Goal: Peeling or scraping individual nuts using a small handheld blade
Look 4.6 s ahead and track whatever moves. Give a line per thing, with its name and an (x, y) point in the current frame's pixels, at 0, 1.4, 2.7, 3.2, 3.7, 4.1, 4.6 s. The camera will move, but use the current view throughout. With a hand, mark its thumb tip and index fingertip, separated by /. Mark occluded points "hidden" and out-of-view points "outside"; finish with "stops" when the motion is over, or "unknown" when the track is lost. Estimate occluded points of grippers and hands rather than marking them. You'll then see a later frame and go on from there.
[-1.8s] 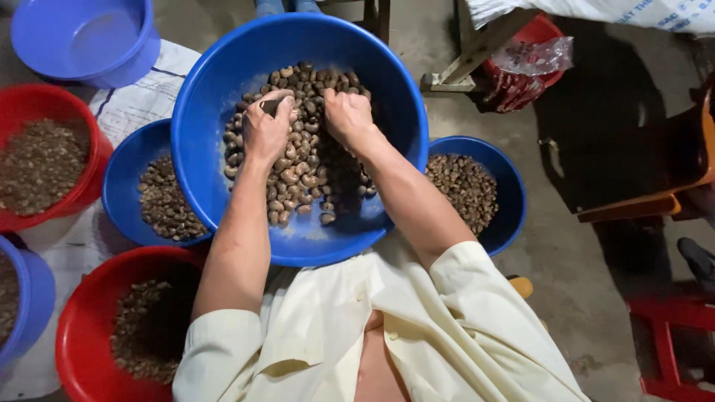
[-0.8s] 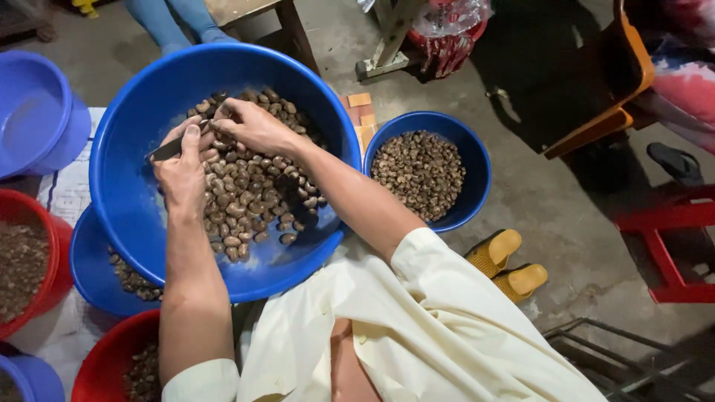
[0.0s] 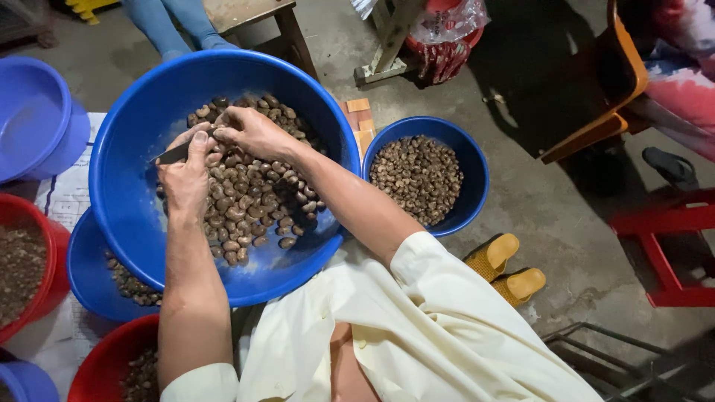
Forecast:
right hand: (215, 134)/(218, 131) (216, 132)/(215, 126) (216, 133)/(214, 125) (213, 127)/(212, 119) (219, 138)/(220, 127) (218, 137)/(217, 123) (218, 130)/(222, 116)

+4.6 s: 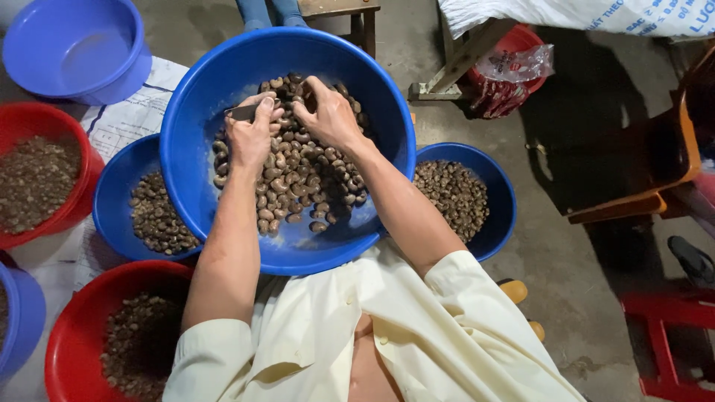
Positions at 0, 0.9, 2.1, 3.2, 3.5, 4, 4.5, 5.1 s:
small dark metal blade: (244, 113) (269, 117) (246, 110) (246, 112) (255, 113) (248, 111) (246, 109) (240, 109)
brown cashew nut: hidden hidden hidden (297, 113) (288, 103) (285, 102) (286, 101) (281, 94)
left hand: (272, 99)/(276, 95) (290, 114)/(295, 109) (262, 98)/(266, 92) (268, 98)/(273, 91) (279, 100)/(284, 95) (274, 97)/(281, 89) (275, 96)/(282, 91) (271, 96)/(277, 88)
right hand: (294, 105)/(300, 92) (453, 159)/(460, 159) (284, 163)/(287, 151) (292, 128)/(291, 118) (286, 110)/(290, 97) (285, 107)/(284, 97) (287, 109)/(290, 96) (286, 93)/(288, 95)

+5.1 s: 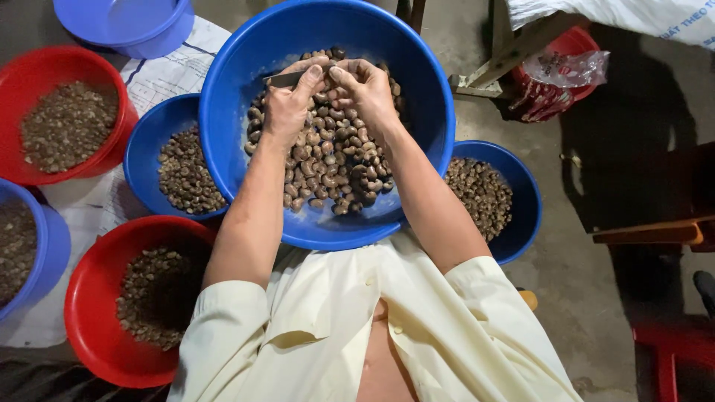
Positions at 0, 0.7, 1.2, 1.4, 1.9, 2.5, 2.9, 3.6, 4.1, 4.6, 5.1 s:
brown cashew nut: (327, 69) (331, 60) (482, 101) (488, 158) hidden hidden hidden hidden hidden hidden hidden
brown cashew nut: hidden hidden hidden hidden hidden hidden (339, 96) (331, 78) stops
right hand: (333, 68)/(334, 71) (337, 63)/(336, 66) (481, 106)/(481, 108) (481, 147)/(487, 144) (335, 132)/(336, 112) (334, 146)/(338, 121) (329, 106)/(340, 100) (329, 77)/(326, 74) stops

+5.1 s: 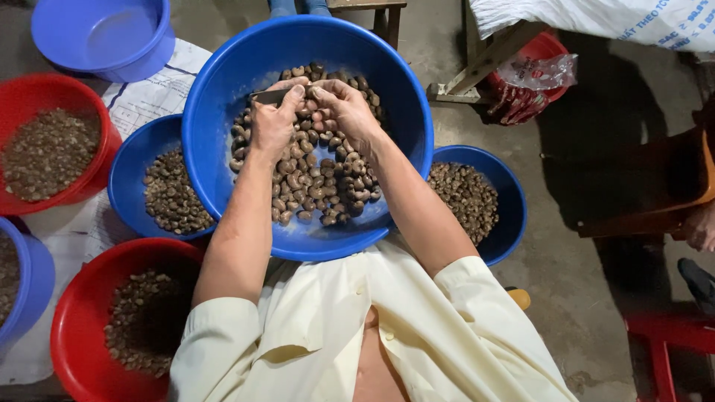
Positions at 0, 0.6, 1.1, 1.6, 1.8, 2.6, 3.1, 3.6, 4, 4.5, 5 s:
small dark metal blade: (270, 97) (271, 97) (272, 97) (274, 99) (273, 99) (273, 99) (287, 98) (292, 100) (300, 106) (272, 98) (278, 98)
brown cashew nut: (309, 90) (312, 90) (310, 92) (312, 93) (313, 92) (315, 94) (468, 86) hidden hidden hidden hidden
left hand: (301, 85)/(303, 79) (303, 85)/(306, 79) (305, 87)/(309, 82) (308, 89)/(310, 84) (307, 89)/(310, 83) (302, 89)/(308, 83) (311, 92)/(317, 90) (314, 98)/(320, 96) (319, 105)/(322, 100) (284, 87)/(287, 79) (293, 89)/(295, 83)
right hand: (313, 89)/(309, 87) (317, 85)/(312, 85) (310, 92)/(310, 90) (309, 99)/(315, 89) (310, 100)/(315, 90) (313, 100)/(326, 93) (461, 90)/(466, 87) (476, 165)/(506, 161) (571, 3)/(582, 2) (325, 88)/(335, 72) (317, 113)/(323, 103)

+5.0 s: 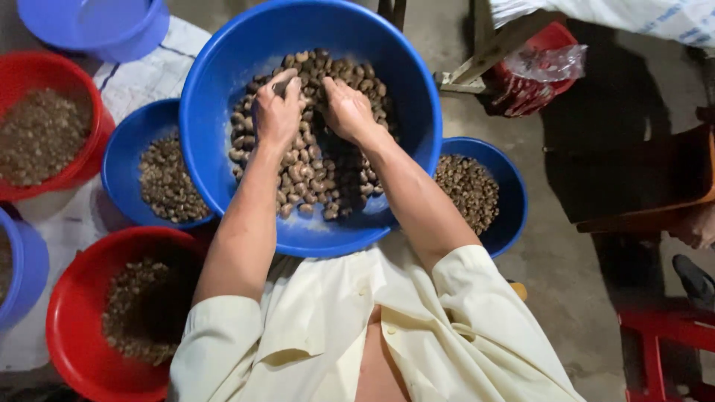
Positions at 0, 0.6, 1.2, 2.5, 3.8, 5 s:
left hand: (296, 79)/(298, 72) (305, 79)/(308, 72) (306, 78)/(308, 72) (309, 79)/(311, 73) (311, 83)/(314, 78) (304, 79)/(307, 74)
right hand: (320, 103)/(326, 93) (315, 81)/(311, 77) (312, 84)/(310, 79) (312, 88)/(315, 82) stops

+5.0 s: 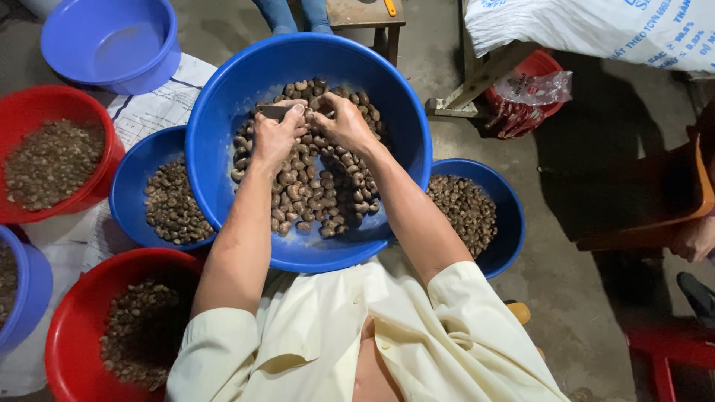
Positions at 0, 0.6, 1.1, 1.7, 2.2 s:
right hand: (311, 114)/(312, 106) (309, 117)/(311, 108) (308, 116)/(312, 111) (311, 110)/(317, 106) (479, 15)/(484, 22)

